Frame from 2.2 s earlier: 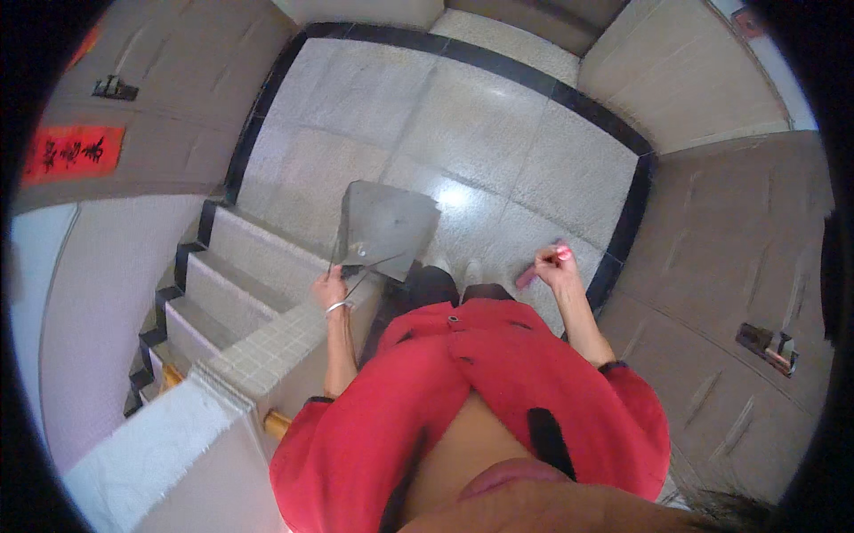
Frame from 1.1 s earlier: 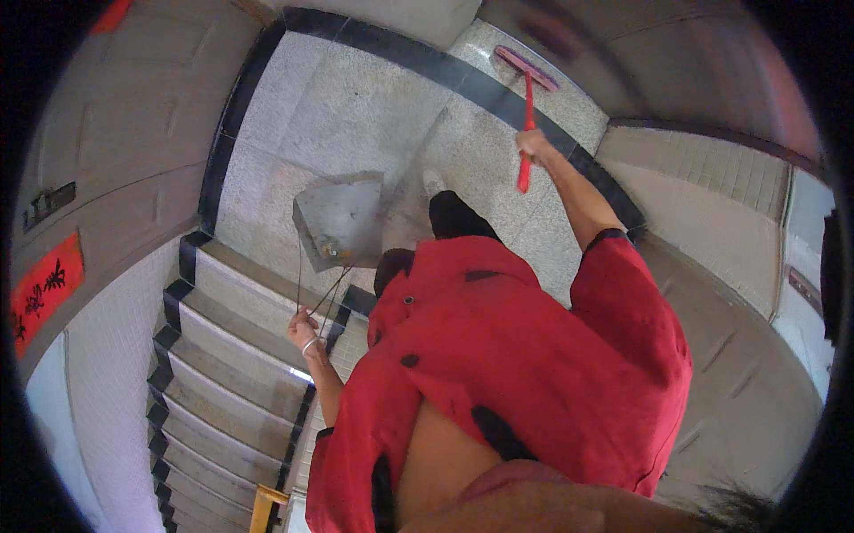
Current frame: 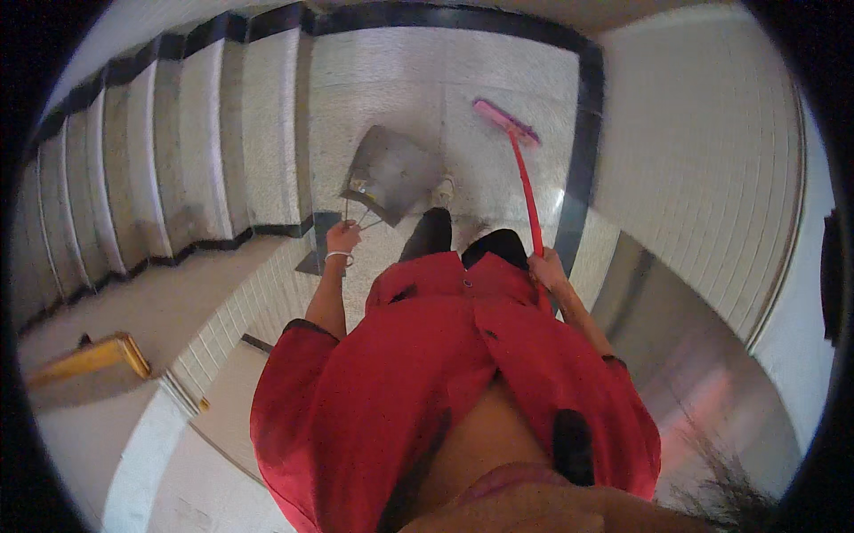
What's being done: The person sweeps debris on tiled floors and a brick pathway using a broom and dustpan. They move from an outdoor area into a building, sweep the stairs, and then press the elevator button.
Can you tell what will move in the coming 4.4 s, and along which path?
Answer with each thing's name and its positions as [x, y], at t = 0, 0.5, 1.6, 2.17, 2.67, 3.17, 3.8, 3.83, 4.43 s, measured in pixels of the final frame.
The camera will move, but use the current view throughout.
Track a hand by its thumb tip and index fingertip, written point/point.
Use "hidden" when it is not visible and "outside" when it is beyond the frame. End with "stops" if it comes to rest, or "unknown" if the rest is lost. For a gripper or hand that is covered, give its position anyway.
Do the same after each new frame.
pink broom with red handle: [524, 183] [419, 72] [539, 53] [572, 47] [623, 63] [630, 146] [569, 149] [562, 141] [510, 111]
gray metal long-handled dustpan: [387, 177] [382, 182] [394, 111] [389, 142] [395, 149] [401, 132] [400, 137] stops
left hand: [354, 225]/[356, 222] [354, 251]/[357, 253] [327, 214]/[333, 216] [329, 219]/[333, 227] [323, 217]/[324, 226] [332, 197]/[333, 202] [337, 191]/[337, 202] [340, 189]/[339, 200] [332, 195]/[334, 204]
right hand: [530, 258]/[529, 262] [467, 96]/[472, 91] [602, 108]/[594, 91] [613, 96]/[609, 89] [644, 105]/[641, 105] [645, 197]/[639, 196] [598, 228]/[591, 228] [592, 218]/[587, 214] [576, 170]/[573, 151]

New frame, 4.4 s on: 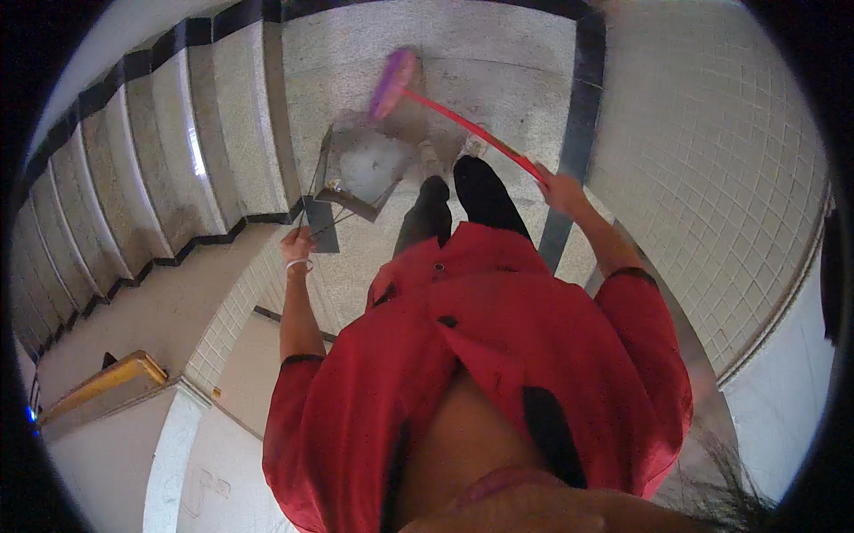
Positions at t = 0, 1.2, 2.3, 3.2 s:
pink broom with red handle: [470, 127] [539, 211] [483, 170] [500, 202]
gray metal long-handled dustpan: [360, 168] [476, 80] [486, 89] [487, 99]
left hand: [306, 228]/[309, 235] [432, 78]/[425, 70] [469, 88]/[462, 82] [464, 77]/[453, 66]
right hand: [540, 185]/[537, 164] [502, 260]/[503, 257] [420, 239]/[411, 231] [435, 246]/[433, 241]

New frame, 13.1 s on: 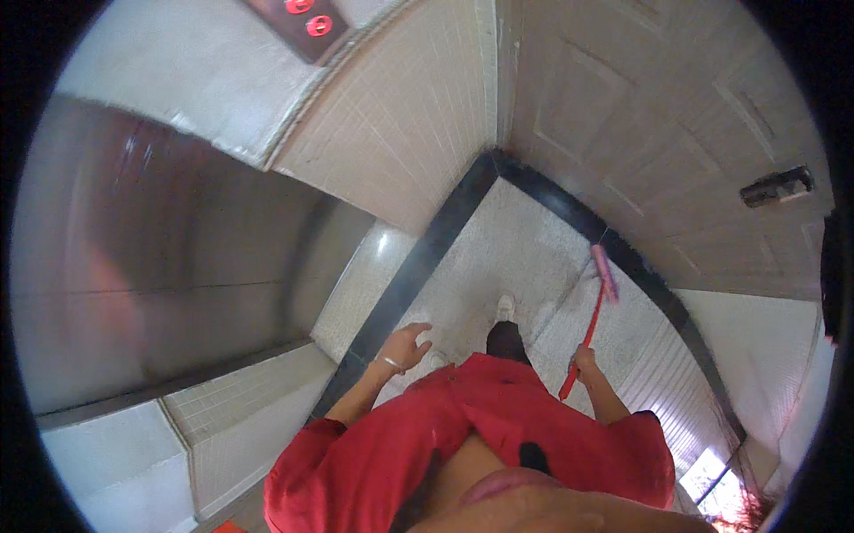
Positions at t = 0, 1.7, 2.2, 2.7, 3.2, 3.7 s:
pink broom with red handle: [592, 322] [398, 371] [361, 463] [344, 498] [380, 461] [391, 457]
gray metal long-handled dustpan: hidden [375, 466] [375, 466] [367, 477] [350, 485] [344, 496]
left hand: [427, 346]/[427, 331] [402, 514]/[404, 511] [377, 525]/[378, 522] [359, 518]/[363, 518] [343, 525]/[344, 526] outside
right hand: [574, 351]/[571, 354] [412, 384]/[419, 388] [390, 480]/[397, 482] [366, 505]/[367, 507] [379, 472]/[380, 475] [386, 467]/[387, 471]

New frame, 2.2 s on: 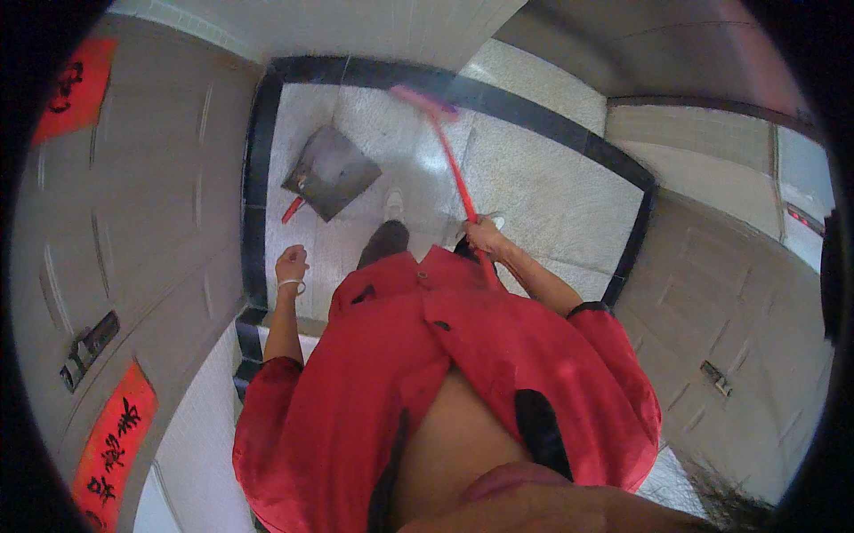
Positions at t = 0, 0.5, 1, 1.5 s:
pink broom with red handle: [455, 171] [441, 187] [535, 208] [533, 215]
gray metal long-handled dustpan: [330, 175] [332, 177] [346, 167] [366, 174]
left hand: [303, 249]/[303, 245] [323, 220]/[323, 224] [373, 217]/[369, 220] [427, 238]/[423, 245]
right hand: [464, 223]/[467, 234] [452, 226]/[451, 229] [507, 211]/[506, 215] [507, 214]/[505, 218]

